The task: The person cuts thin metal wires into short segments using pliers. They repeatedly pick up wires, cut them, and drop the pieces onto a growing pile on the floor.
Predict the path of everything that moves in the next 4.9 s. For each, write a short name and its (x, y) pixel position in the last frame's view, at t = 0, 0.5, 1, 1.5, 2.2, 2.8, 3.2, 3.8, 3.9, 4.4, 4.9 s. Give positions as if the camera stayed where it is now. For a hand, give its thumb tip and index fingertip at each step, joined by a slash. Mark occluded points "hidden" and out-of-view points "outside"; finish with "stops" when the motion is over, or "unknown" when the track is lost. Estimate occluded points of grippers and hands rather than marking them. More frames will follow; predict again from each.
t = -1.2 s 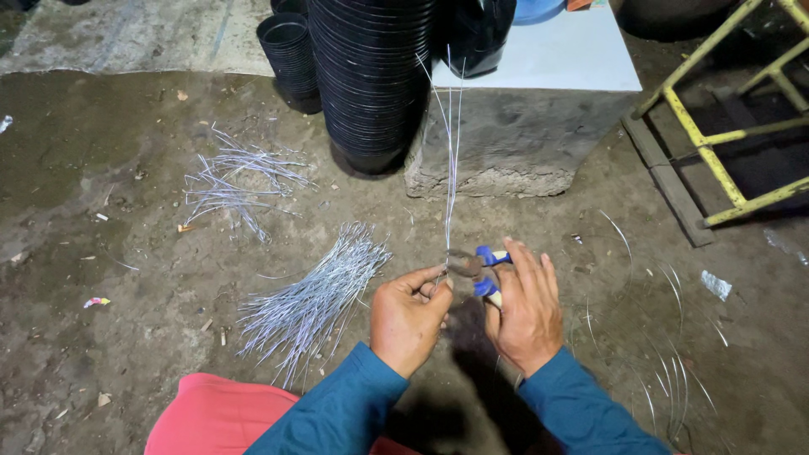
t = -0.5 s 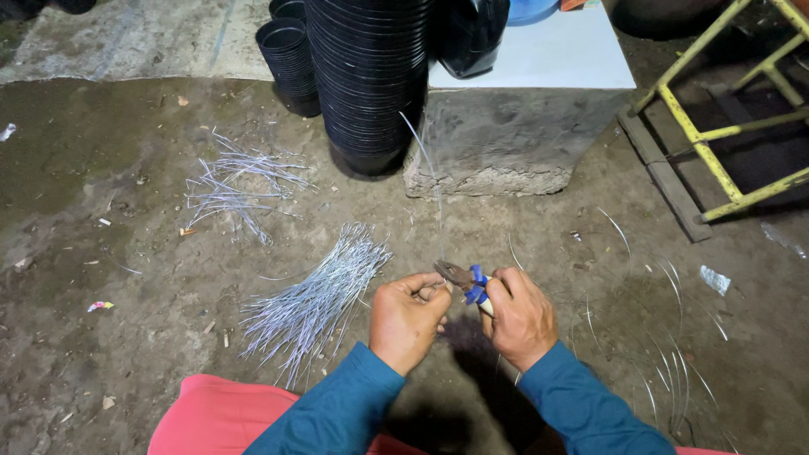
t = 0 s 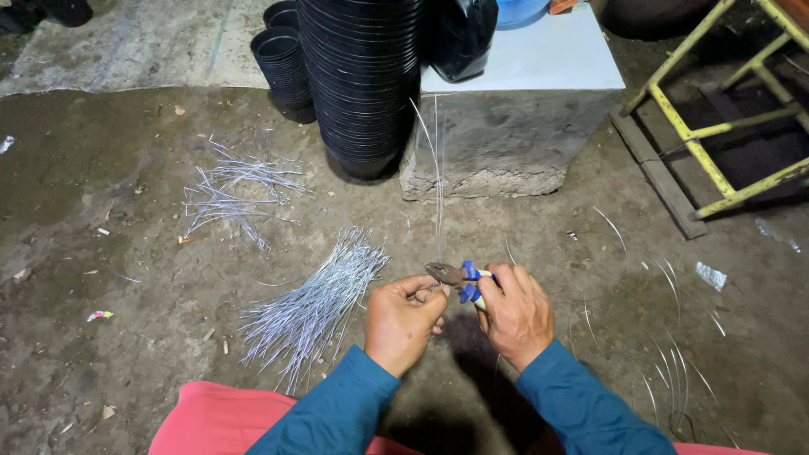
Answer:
blue and cream handled pliers: (469, 283) (489, 284) (501, 317) stops
small bunch of long thin wires: (439, 190) (471, 176) (548, 192) (538, 188) (515, 185) (523, 187) (517, 189) (525, 193) (521, 194) (520, 190) (511, 190)
left hand: (446, 293)/(449, 284) (442, 284)/(440, 273) (456, 298)/(456, 286) (453, 294)/(451, 292) (455, 296)/(462, 297) (453, 295)/(465, 304) stops
right hand: (479, 300)/(482, 284) (476, 301)/(479, 295) (493, 339)/(498, 331) (491, 337)/(496, 324) (490, 340)/(489, 320) (489, 335)/(491, 324) (490, 335)/(492, 320) (488, 339)/(484, 312) (487, 338)/(482, 312) (491, 337)/(492, 318) (489, 332)/(491, 318)

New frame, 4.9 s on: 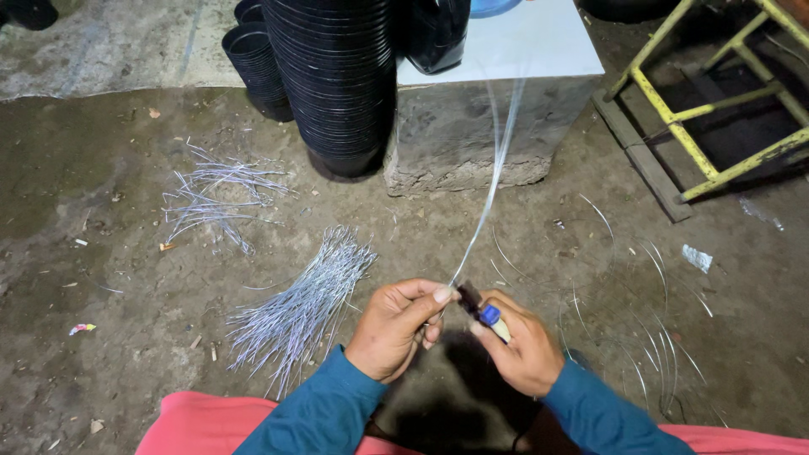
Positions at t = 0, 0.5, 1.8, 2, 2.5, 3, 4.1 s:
blue and cream handled pliers: (488, 315) (451, 379) (458, 402) stops
small bunch of long thin wires: (494, 183) (491, 180) (373, 232) (358, 229) hidden hidden (475, 272)
left hand: (444, 294)/(455, 300) (444, 293)/(452, 298) (393, 247)/(400, 248) (359, 234)/(367, 228) (331, 219)/(340, 212) (430, 274)/(435, 265) (461, 291)/(470, 282)
right hand: (478, 327)/(480, 313) (453, 391)/(462, 386) (454, 300)/(456, 306) (454, 306)/(457, 314) (431, 365)/(434, 376) (481, 288)/(481, 249) (482, 277)/(486, 259)

